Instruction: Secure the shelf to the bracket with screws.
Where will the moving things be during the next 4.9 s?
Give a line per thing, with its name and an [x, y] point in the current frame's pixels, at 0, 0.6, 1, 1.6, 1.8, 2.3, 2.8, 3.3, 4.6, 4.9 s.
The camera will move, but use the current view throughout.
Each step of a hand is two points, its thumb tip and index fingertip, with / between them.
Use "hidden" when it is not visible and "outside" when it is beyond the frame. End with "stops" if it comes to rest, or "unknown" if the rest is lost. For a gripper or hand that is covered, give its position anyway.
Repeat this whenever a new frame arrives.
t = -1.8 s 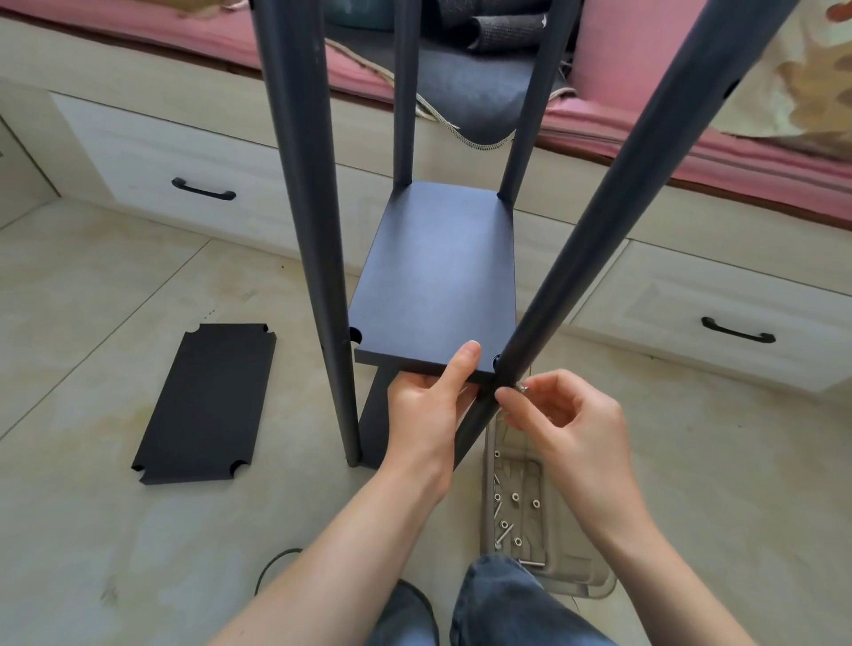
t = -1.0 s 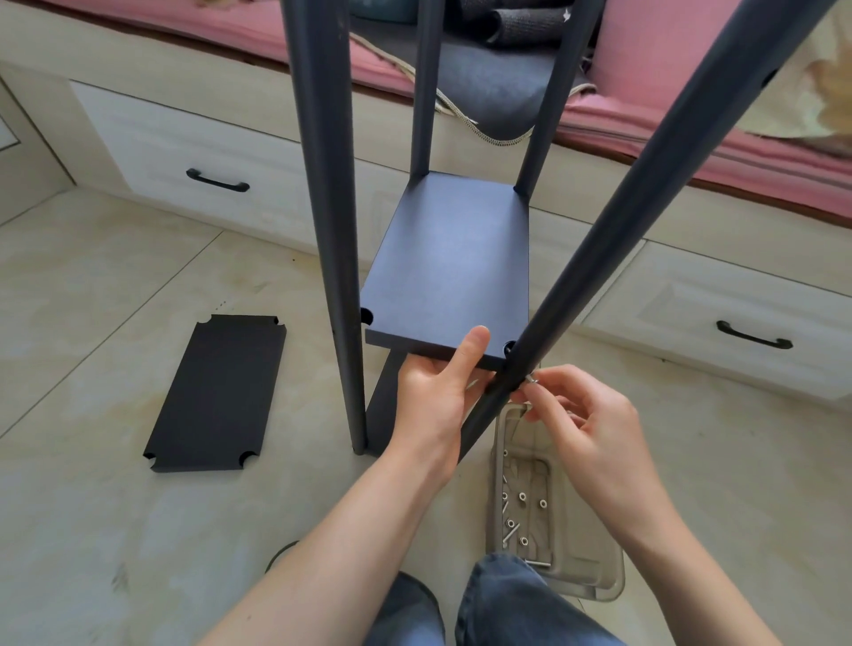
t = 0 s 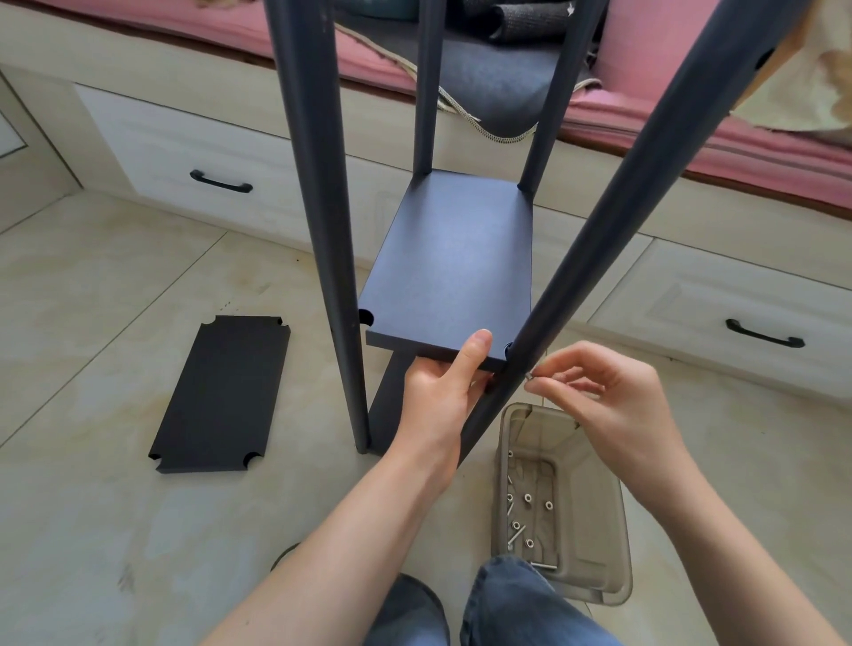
black four-legged shelf rack: [453, 266] [453, 266] [453, 266] [453, 266] [453, 266] [454, 266] [454, 267] [423, 280] [408, 294] [391, 276]
silver screw: [528, 377] [529, 376] [531, 377] [528, 378] hidden hidden hidden [449, 405] hidden hidden
left hand: [485, 330]/[491, 323] [485, 330]/[492, 325] [485, 330]/[496, 328] [484, 330]/[494, 332] [485, 333]/[496, 336] [485, 334]/[496, 339] [496, 353]/[498, 351] [419, 361]/[431, 348] [329, 446]/[336, 386] [318, 407]/[315, 341]
right hand: [525, 387]/[537, 384] [530, 381]/[522, 390] [534, 375]/[547, 404] [527, 374]/[523, 417] [531, 373]/[518, 413] [530, 377]/[518, 412] [526, 371]/[527, 396] [493, 317]/[471, 341] [405, 337]/[394, 305] [393, 304]/[379, 282]

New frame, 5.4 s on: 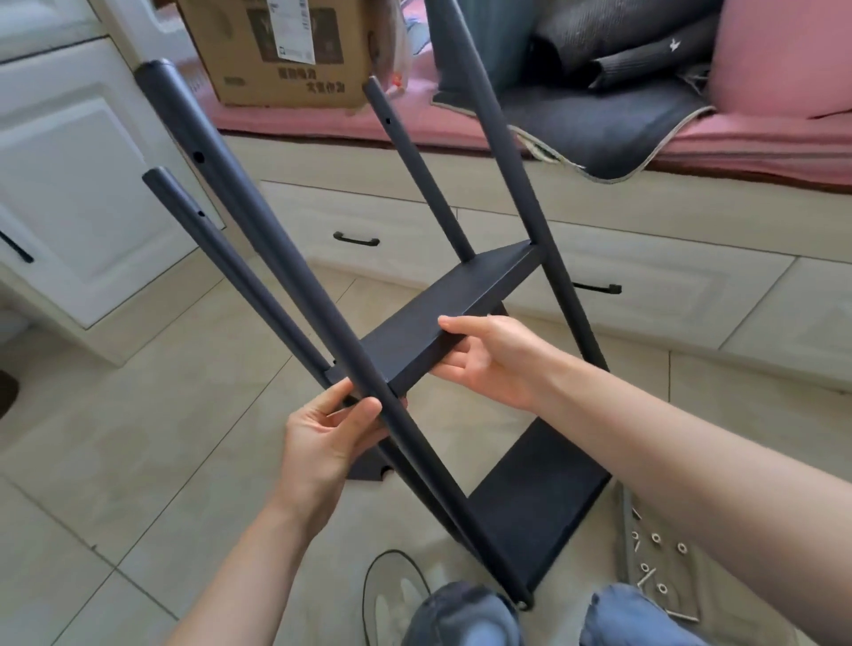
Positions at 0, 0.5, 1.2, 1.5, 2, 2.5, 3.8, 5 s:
black four-legged shelf rack: [439, 320] [403, 344] [421, 403] [421, 403] [424, 408] [421, 410] [420, 409] [420, 403]
small metal nut: hidden hidden hidden hidden hidden hidden [677, 516] [414, 461]
left hand: [382, 398]/[385, 371] [332, 406]/[346, 401] [356, 464]/[370, 462] [355, 463]/[371, 462] [354, 460]/[368, 460] [352, 461]/[366, 463] [352, 462]/[367, 466] [362, 467]/[373, 468]
right hand: [434, 328]/[426, 322] [390, 353]/[391, 346] [449, 414]/[442, 416] [540, 421]/[525, 418] [679, 501]/[662, 498] [681, 538]/[672, 544] [682, 525]/[682, 518] [414, 465]/[417, 464]

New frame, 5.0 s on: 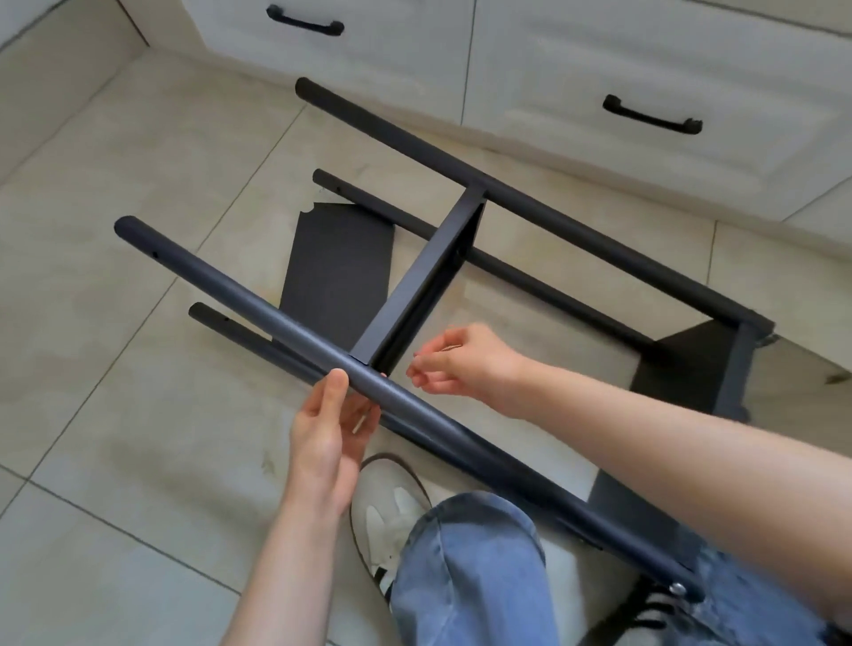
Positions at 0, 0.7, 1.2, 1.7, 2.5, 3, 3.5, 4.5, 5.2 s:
small metal nut: [414, 360] hidden hidden [376, 364] stops
left hand: [343, 373]/[358, 370] [354, 370]/[360, 365] stops
right hand: [414, 365]/[417, 363] [370, 368]/[362, 365] [369, 368]/[358, 367] [367, 362]/[365, 376] [369, 365]/[355, 370] [368, 361]/[357, 372] [370, 363]/[357, 369] [372, 363]/[364, 368] [366, 362]/[375, 375]

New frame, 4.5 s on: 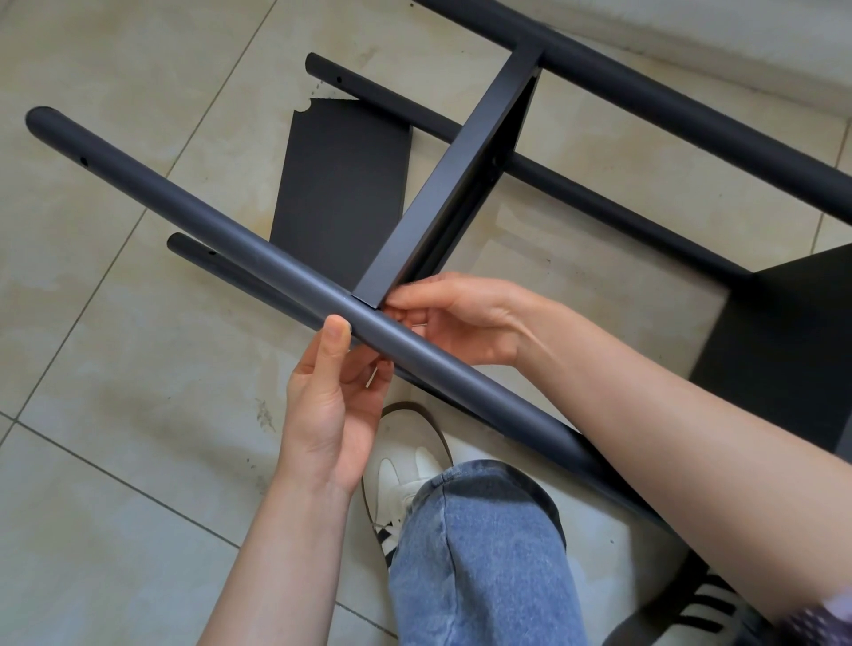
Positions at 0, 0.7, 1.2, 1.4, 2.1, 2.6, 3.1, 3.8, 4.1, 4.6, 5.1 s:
right hand: [376, 304]/[366, 311] [370, 304]/[380, 320] [374, 300]/[361, 305] [381, 307]/[368, 313] [373, 304]/[363, 315] [368, 304]/[371, 319] [369, 304]/[372, 322] [385, 299]/[384, 314] [378, 305]/[381, 319] [378, 304]/[376, 321] [375, 300]/[367, 317]

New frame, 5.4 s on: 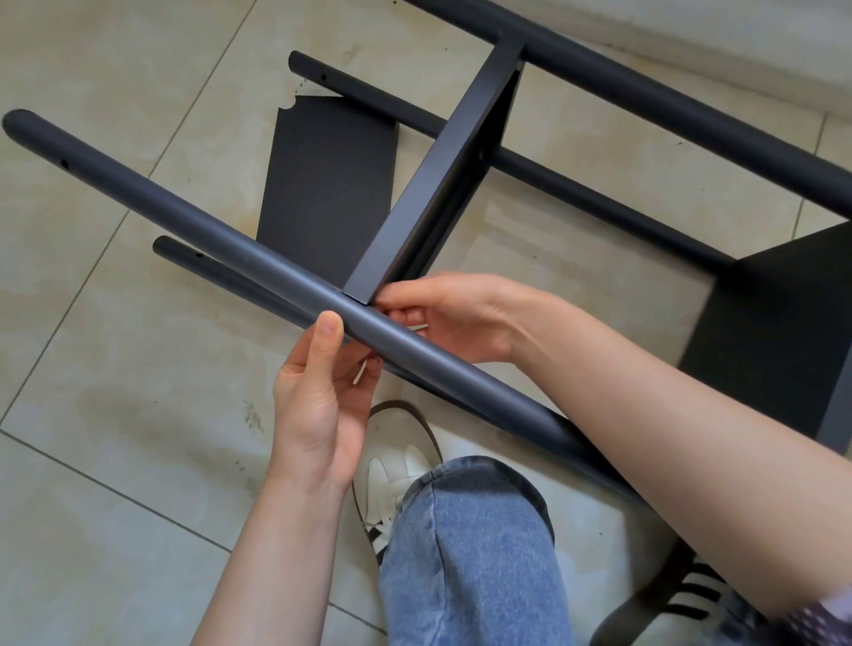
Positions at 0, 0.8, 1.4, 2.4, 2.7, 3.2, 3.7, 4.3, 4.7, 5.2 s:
right hand: [366, 303]/[368, 320] [369, 301]/[372, 315] [369, 300]/[368, 318] [372, 302]/[359, 305] [372, 304]/[355, 312] [376, 305]/[360, 305] [370, 305]/[359, 314] [372, 307]/[354, 312] [377, 306]/[377, 310] [372, 255]/[376, 275]

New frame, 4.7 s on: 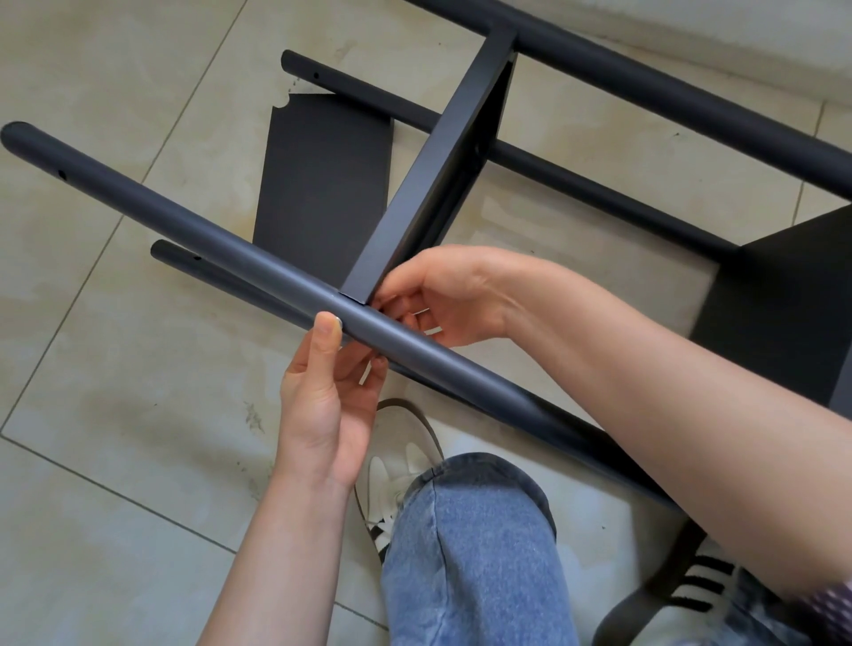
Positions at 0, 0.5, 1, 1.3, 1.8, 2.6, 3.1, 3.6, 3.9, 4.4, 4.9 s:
black four-legged shelf rack: [431, 169] [438, 169] [442, 159] [415, 84] hidden hidden hidden hidden hidden hidden hidden
left hand: [340, 320]/[361, 307] [347, 312]/[363, 308] [340, 314]/[350, 304] [286, 276]/[305, 262] unknown
right hand: [373, 305]/[373, 309] [366, 254]/[371, 273] [356, 247]/[367, 255] [328, 191]/[344, 206] outside outside unknown

